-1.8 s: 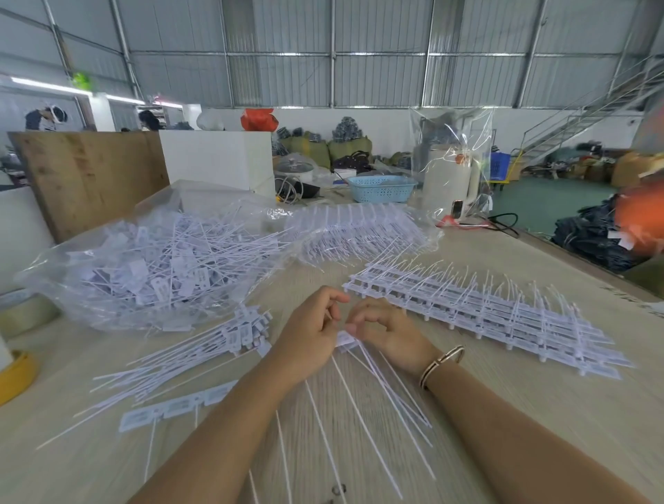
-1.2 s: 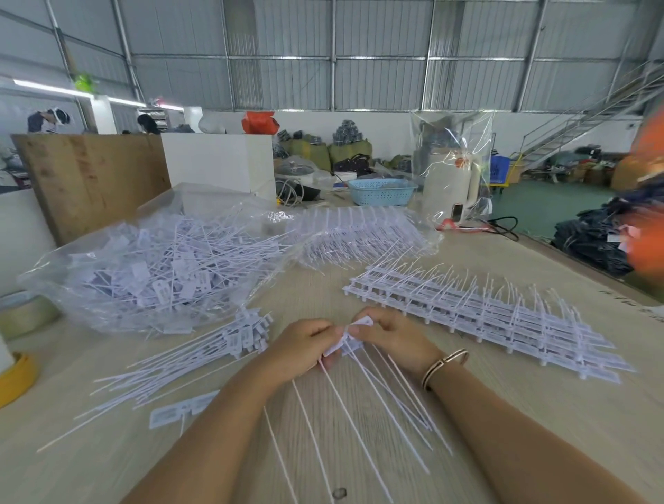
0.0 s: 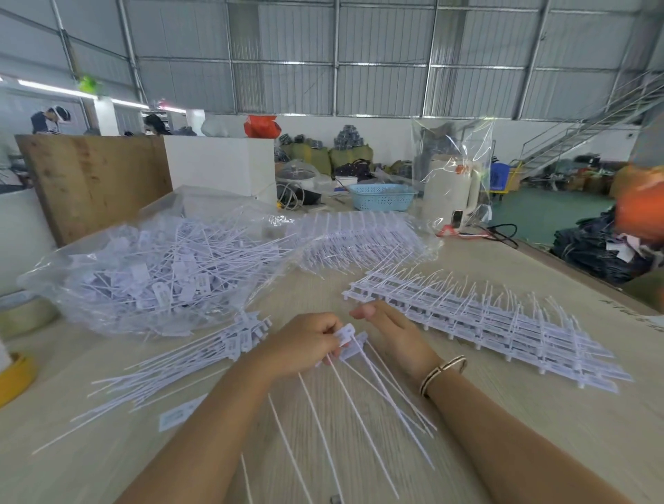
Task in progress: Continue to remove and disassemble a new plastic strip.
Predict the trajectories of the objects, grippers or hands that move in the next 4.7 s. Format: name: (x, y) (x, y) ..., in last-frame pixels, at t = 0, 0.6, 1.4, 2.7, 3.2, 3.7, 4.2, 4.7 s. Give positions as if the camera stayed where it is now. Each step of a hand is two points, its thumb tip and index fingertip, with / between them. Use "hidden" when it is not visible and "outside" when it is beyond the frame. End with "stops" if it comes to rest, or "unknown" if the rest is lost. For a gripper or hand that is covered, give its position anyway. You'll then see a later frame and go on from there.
white plastic strip of seal ties: (296, 362) (316, 349) (327, 337) (330, 345) (328, 338) (313, 328) (333, 335) (337, 336)
left hand: (341, 338)/(342, 347) (337, 318)/(333, 343) (341, 298)/(351, 321) (340, 319)/(340, 344) (340, 307)/(337, 333) (318, 290)/(327, 317) (325, 320)/(337, 318) (333, 309)/(334, 327)
right hand: (361, 305)/(348, 314) (357, 313)/(356, 325) (348, 304)/(348, 305) (347, 323)/(349, 335) (343, 320)/(345, 328) (374, 298)/(374, 325) (348, 311)/(342, 306) (354, 310)/(352, 329)

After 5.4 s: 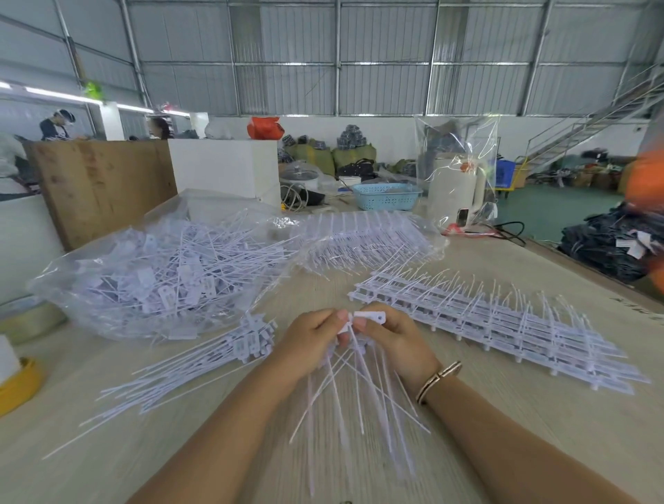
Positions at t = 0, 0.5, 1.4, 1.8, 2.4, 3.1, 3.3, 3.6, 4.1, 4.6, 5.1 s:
white plastic strip of seal ties: (342, 333) (328, 333) (350, 339) (346, 336) (342, 334) (336, 319) (344, 321) (349, 315) (350, 320) (332, 320) (326, 314)
left hand: (342, 303)/(345, 339) (326, 304)/(325, 328) (343, 323)/(335, 346) (342, 315)/(346, 341) (339, 315)/(348, 333) (329, 320)/(333, 333) (342, 320)/(345, 306) (332, 308)/(340, 337) (346, 306)/(352, 337) (329, 298)/(340, 313) (340, 299)/(325, 332)
right hand: (354, 317)/(350, 327) (366, 308)/(360, 315) (344, 327)/(351, 341) (345, 327)/(347, 333) (344, 322)/(344, 330) (375, 294)/(365, 292) (343, 316)/(338, 327) (360, 305)/(352, 322) (351, 323)/(344, 331) (371, 296)/(371, 310) (344, 315)/(348, 319)

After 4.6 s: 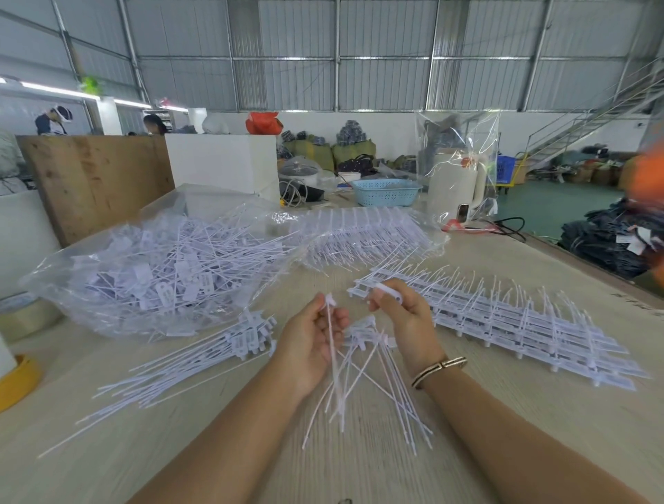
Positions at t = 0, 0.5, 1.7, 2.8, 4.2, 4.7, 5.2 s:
white plastic strip of seal ties: hidden hidden hidden hidden (394, 390) (257, 341) (225, 323)
stack of white plastic strips: (491, 321) (491, 321) (491, 321) (491, 321) (506, 313) (504, 314) (500, 313)
small bunch of white seal ties: (365, 369) (365, 369) (352, 333) (232, 345) (231, 344) hidden hidden
left hand: (328, 294)/(340, 309) (339, 295)/(324, 328) (334, 355)/(329, 338) (251, 348)/(234, 340) (339, 297)/(355, 306) (297, 281)/(295, 284) (278, 278)/(272, 288)
right hand: (371, 292)/(371, 306) (344, 311)/(348, 315) (389, 329)/(371, 334) (420, 317)/(411, 305) (417, 294)/(414, 300) (429, 285)/(423, 306) (429, 316)/(409, 305)

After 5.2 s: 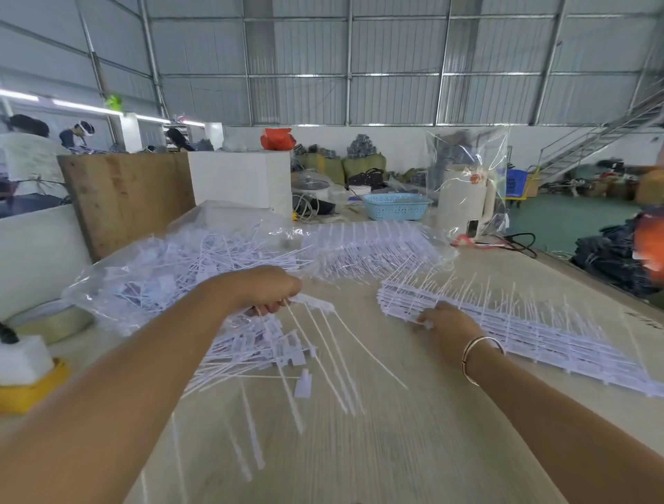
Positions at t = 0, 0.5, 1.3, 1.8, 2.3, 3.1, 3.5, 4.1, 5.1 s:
white plastic strip of seal ties: (244, 333) (278, 359) (275, 374) (264, 374) (259, 376) (273, 374) (275, 374) (260, 371) (274, 369)
left hand: (294, 291)/(288, 300) (344, 332)/(331, 350) (375, 344)/(354, 369) (349, 311)/(351, 338) (326, 331)/(341, 343) (357, 337)/(354, 361) (358, 325)/(358, 352) (314, 308)/(326, 314) (351, 326)/(340, 354)
right hand: (438, 330)/(419, 319) (379, 339)/(386, 357) (375, 360)/(387, 369) (375, 326)/(368, 339) (397, 339)/(400, 347) (372, 337)/(379, 353) (361, 339)/(361, 350) (411, 320)/(415, 331) (372, 331)/(370, 349)

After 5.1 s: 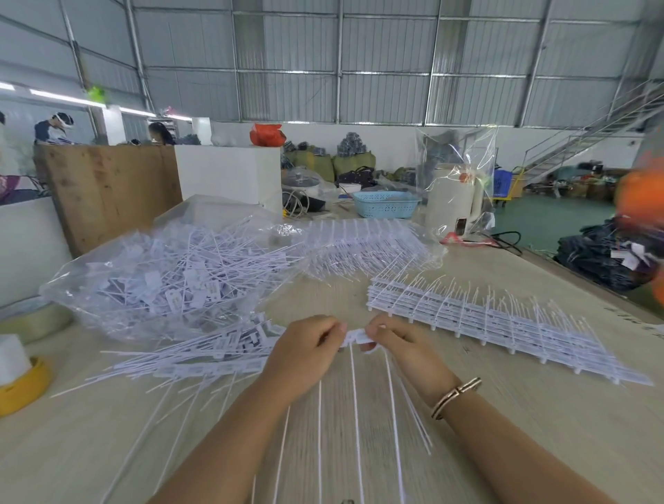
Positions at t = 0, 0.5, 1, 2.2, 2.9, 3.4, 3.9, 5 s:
white plastic strip of seal ties: (265, 366) (277, 365) (290, 360) (280, 364) (276, 363) (282, 362) (290, 356) (289, 355)
left hand: (343, 322)/(331, 350) (341, 308)/(345, 335) (323, 293)/(333, 321) (341, 322)/(324, 349) (310, 309)/(310, 330) (333, 320)/(342, 329) (335, 311)/(326, 341) (316, 304)/(318, 334)
right hand: (363, 327)/(362, 345) (351, 319)/(348, 326) (399, 291)/(399, 304) (343, 334)/(345, 348) (391, 316)/(395, 324) (363, 318)/(357, 311) (356, 321)/(352, 329) (386, 312)/(380, 317)

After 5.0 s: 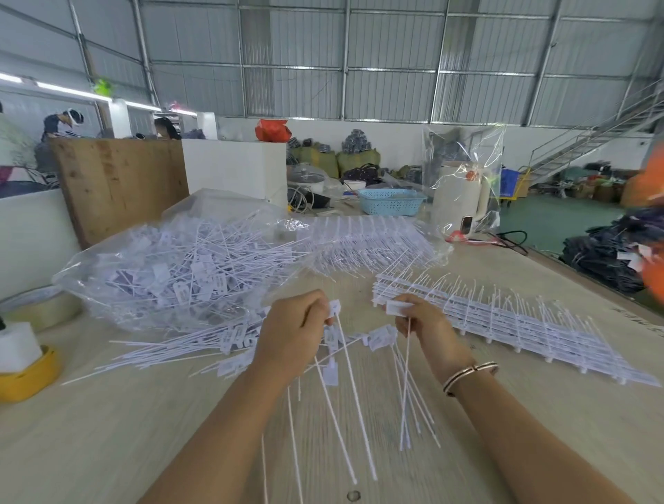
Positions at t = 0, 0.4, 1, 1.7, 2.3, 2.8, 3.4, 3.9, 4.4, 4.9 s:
white plastic strip of seal ties: (296, 348) (296, 347) (309, 348) (314, 345) (308, 342) (322, 343) (335, 335) (336, 341) stops
left hand: (323, 298)/(325, 328) (330, 314)/(335, 312) (359, 314)/(360, 303) (345, 303)/(332, 331) (318, 307)/(320, 323) (335, 315)/(338, 303) (339, 308)/(331, 332) (349, 314)/(343, 324) (343, 303)/(345, 307) (343, 296)/(351, 303)
right hand: (392, 308)/(386, 313) (376, 331)/(371, 325) (359, 311)/(358, 336) (349, 318)/(346, 329) (388, 315)/(393, 327) (363, 323)/(364, 314) (354, 320)/(356, 341) (345, 331)/(347, 338) (348, 319)/(346, 324) (361, 305)/(358, 318)

